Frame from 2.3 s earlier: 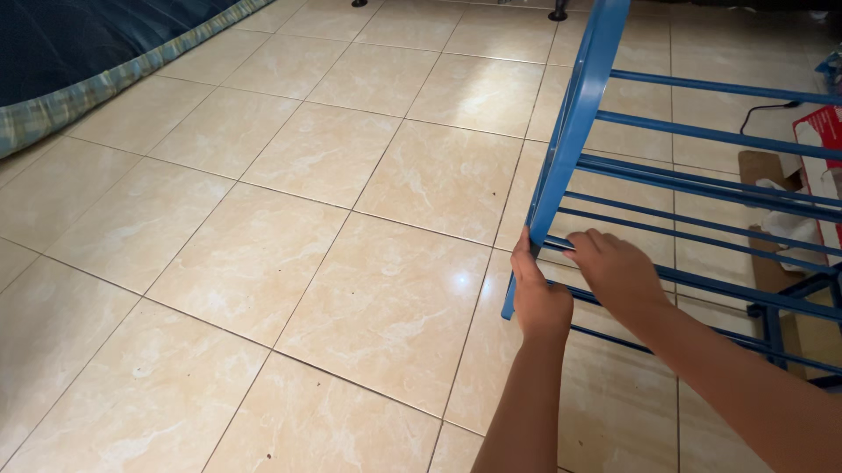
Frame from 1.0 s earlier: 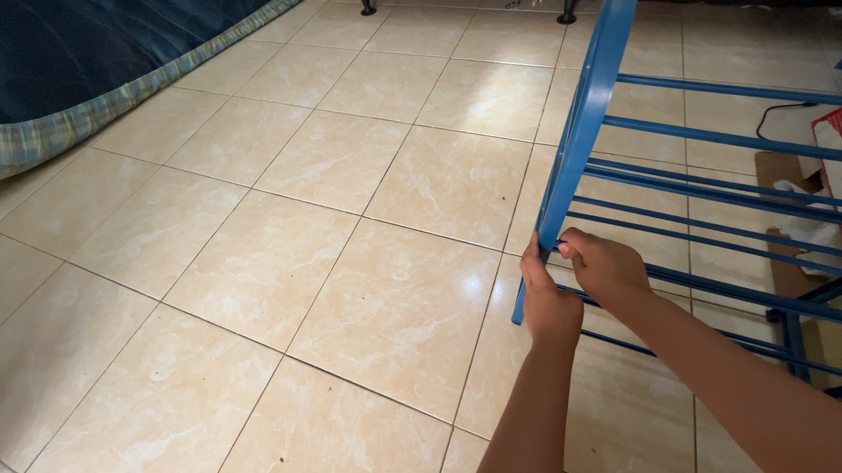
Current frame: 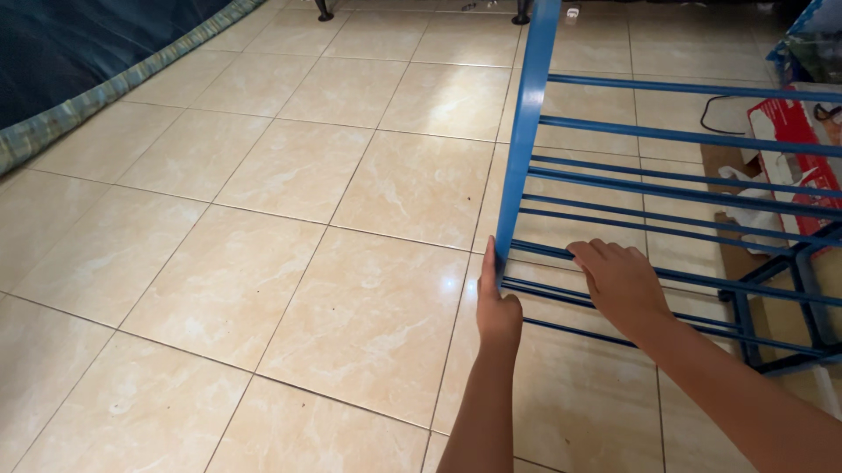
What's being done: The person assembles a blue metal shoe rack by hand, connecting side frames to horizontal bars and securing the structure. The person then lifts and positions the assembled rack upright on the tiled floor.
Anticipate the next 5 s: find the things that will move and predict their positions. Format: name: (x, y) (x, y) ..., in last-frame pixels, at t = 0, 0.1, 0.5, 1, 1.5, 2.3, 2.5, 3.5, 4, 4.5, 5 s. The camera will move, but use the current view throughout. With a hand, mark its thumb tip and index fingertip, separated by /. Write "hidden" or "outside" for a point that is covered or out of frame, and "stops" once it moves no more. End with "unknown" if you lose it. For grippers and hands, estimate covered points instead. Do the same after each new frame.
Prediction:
blue metal shoe rack: (664, 191) (662, 190) (630, 219) (588, 224) (594, 212) (607, 214) (612, 216) (624, 208) (616, 206) stops
left hand: (507, 307)/(490, 239) (510, 311)/(481, 249) (504, 320)/(478, 273) (501, 326)/(484, 274) (501, 334)/(479, 283) (498, 333)/(487, 289) (497, 335)/(488, 290) stops
right hand: (581, 264)/(572, 252) (580, 264)/(573, 253) (569, 262)/(561, 249) (527, 313)/(517, 285) (520, 292)/(521, 302) (518, 299)/(511, 285) (524, 299)/(511, 286) (519, 296)/(509, 288) (513, 300)/(522, 290) (520, 297)/(538, 303) (510, 296)/(514, 291)

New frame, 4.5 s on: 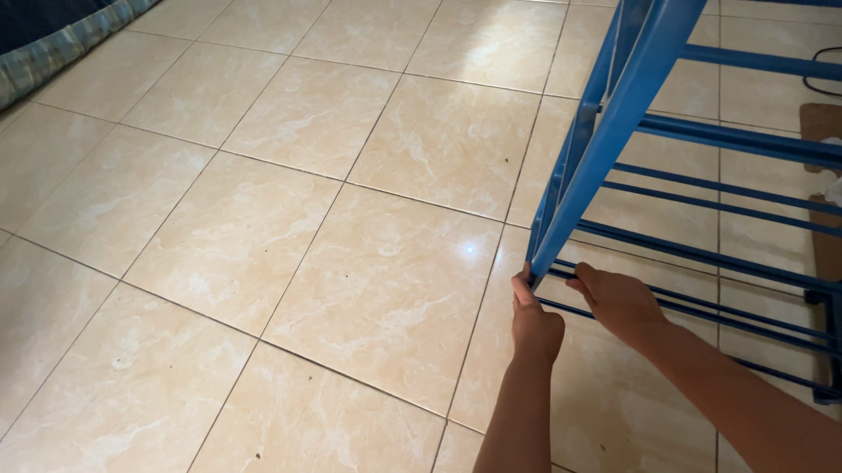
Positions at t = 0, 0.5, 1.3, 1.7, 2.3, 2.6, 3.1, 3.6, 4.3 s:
blue metal shoe rack: (704, 184) (698, 185) (700, 184) (711, 187) (786, 181) (801, 183) (779, 202) (766, 205) (751, 202)
left hand: (543, 324)/(527, 266) (543, 323)/(526, 269) (543, 324)/(524, 265) (543, 321)/(525, 262) (551, 323)/(526, 281) (749, 383)/(772, 344) outside outside outside
right hand: (569, 281)/(588, 290) (558, 280)/(562, 274) (588, 288)/(585, 278) (584, 287)/(589, 281) (765, 376)/(767, 329) (788, 379)/(784, 324) outside outside outside

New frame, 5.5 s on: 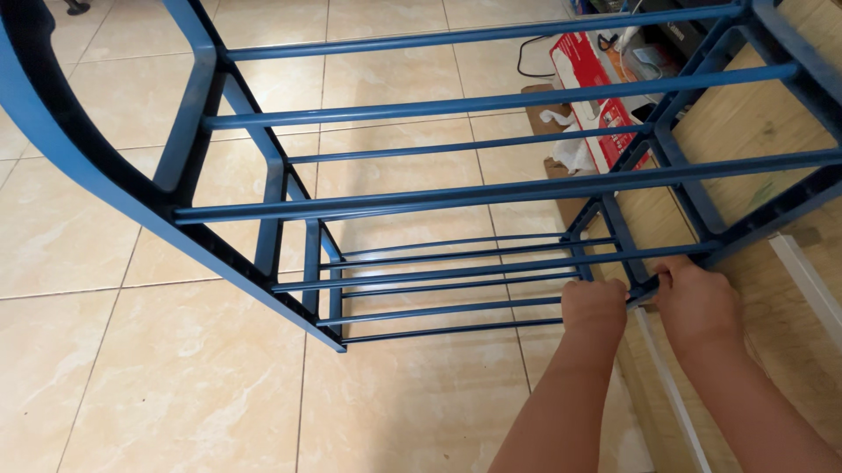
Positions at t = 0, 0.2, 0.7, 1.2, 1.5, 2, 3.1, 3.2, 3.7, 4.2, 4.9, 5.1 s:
left hand: (619, 297)/(617, 302) (618, 299)/(619, 304) (616, 303)/(617, 300) (622, 301)/(624, 300) (622, 304)/(624, 301) (621, 296)/(603, 292) (609, 300)/(591, 301) (615, 298)/(593, 303) (612, 299)/(600, 302) (620, 301)/(621, 299) (626, 296)/(611, 292) (621, 294)/(610, 300)

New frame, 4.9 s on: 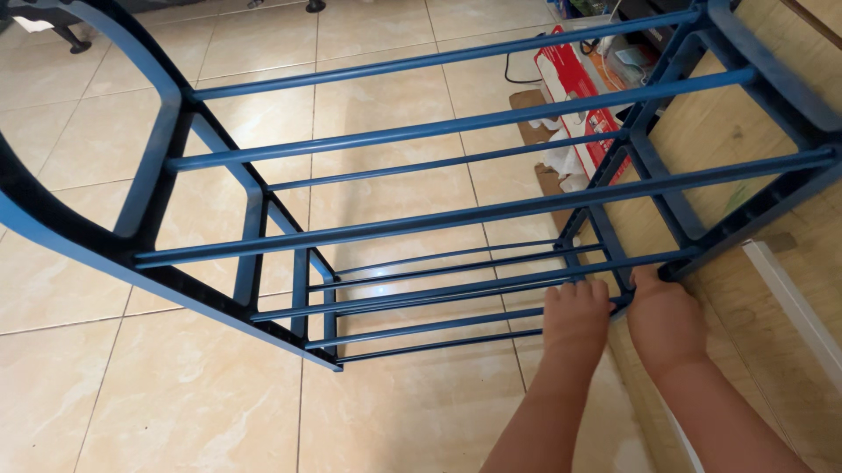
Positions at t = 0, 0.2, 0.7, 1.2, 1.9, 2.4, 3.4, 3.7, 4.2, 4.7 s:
blue metal shoe rack: (445, 218) (443, 215) (445, 212) (442, 201) (448, 209) (443, 215) stops
left hand: (611, 303)/(596, 300) (606, 301)/(596, 307) (590, 347)/(600, 315) (473, 371)/(475, 326) (492, 349)/(493, 341) (547, 348)/(550, 338) (558, 325)/(564, 325) (566, 321)/(554, 319) (559, 326)/(559, 333) (561, 333)/(564, 331)
right hand: (647, 291)/(638, 280) (646, 290)/(639, 279) (643, 289)/(635, 278) (637, 305)/(641, 279) (593, 339)/(584, 314) (599, 336)/(602, 334) (598, 328)/(598, 330) stops

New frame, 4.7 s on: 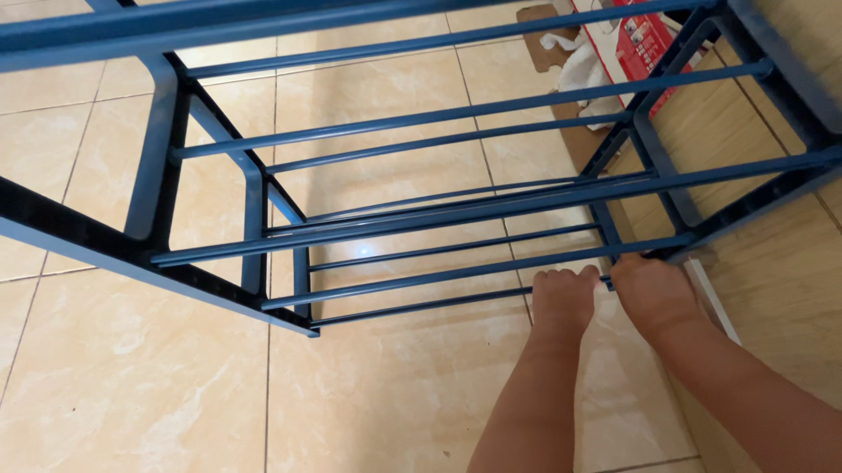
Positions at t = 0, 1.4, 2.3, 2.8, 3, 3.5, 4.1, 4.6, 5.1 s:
blue metal shoe rack: (441, 145) (444, 143) (449, 141) (452, 140) (452, 142) (446, 137) (411, 154) (365, 186) (367, 182)
left hand: (586, 286)/(589, 283) (588, 283)/(581, 286) (581, 289)/(572, 291) (460, 310)/(463, 292) (441, 324)/(448, 307) (421, 325)/(427, 303) (325, 348)/(289, 316) (316, 355)/(287, 319) (315, 361)/(291, 322)
right hand: (633, 279)/(633, 280) (636, 283)/(634, 284) (639, 282)/(638, 283) (642, 276)/(643, 277) (642, 276)/(641, 272) (491, 318)/(481, 304) (372, 321)/(370, 300) (324, 326)/(329, 319) (330, 318)/(328, 313)

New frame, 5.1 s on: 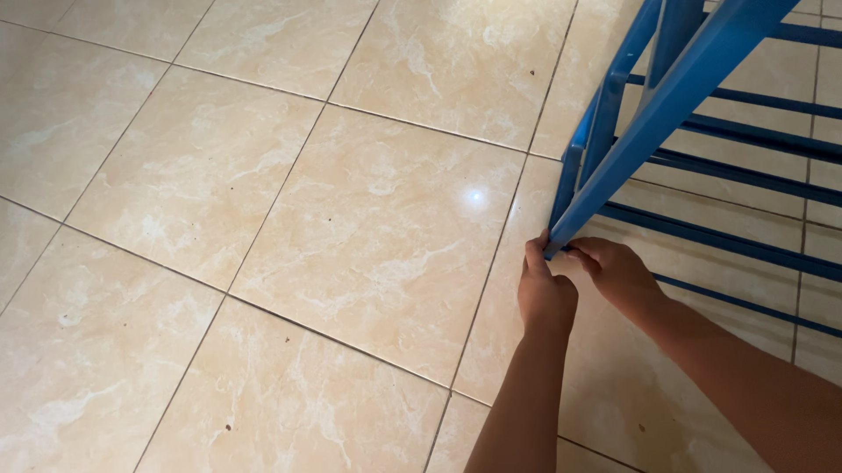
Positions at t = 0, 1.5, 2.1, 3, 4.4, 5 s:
left hand: (550, 284)/(545, 237) (562, 244)/(551, 231) (562, 245)/(552, 233) (559, 268)/(538, 227) (555, 281)/(535, 231) (556, 284)/(538, 232)
right hand: (574, 253)/(568, 247) (576, 258)/(585, 258) (578, 253)/(582, 259) (573, 244)/(572, 255) (577, 252)/(574, 250) (572, 247)/(567, 242)

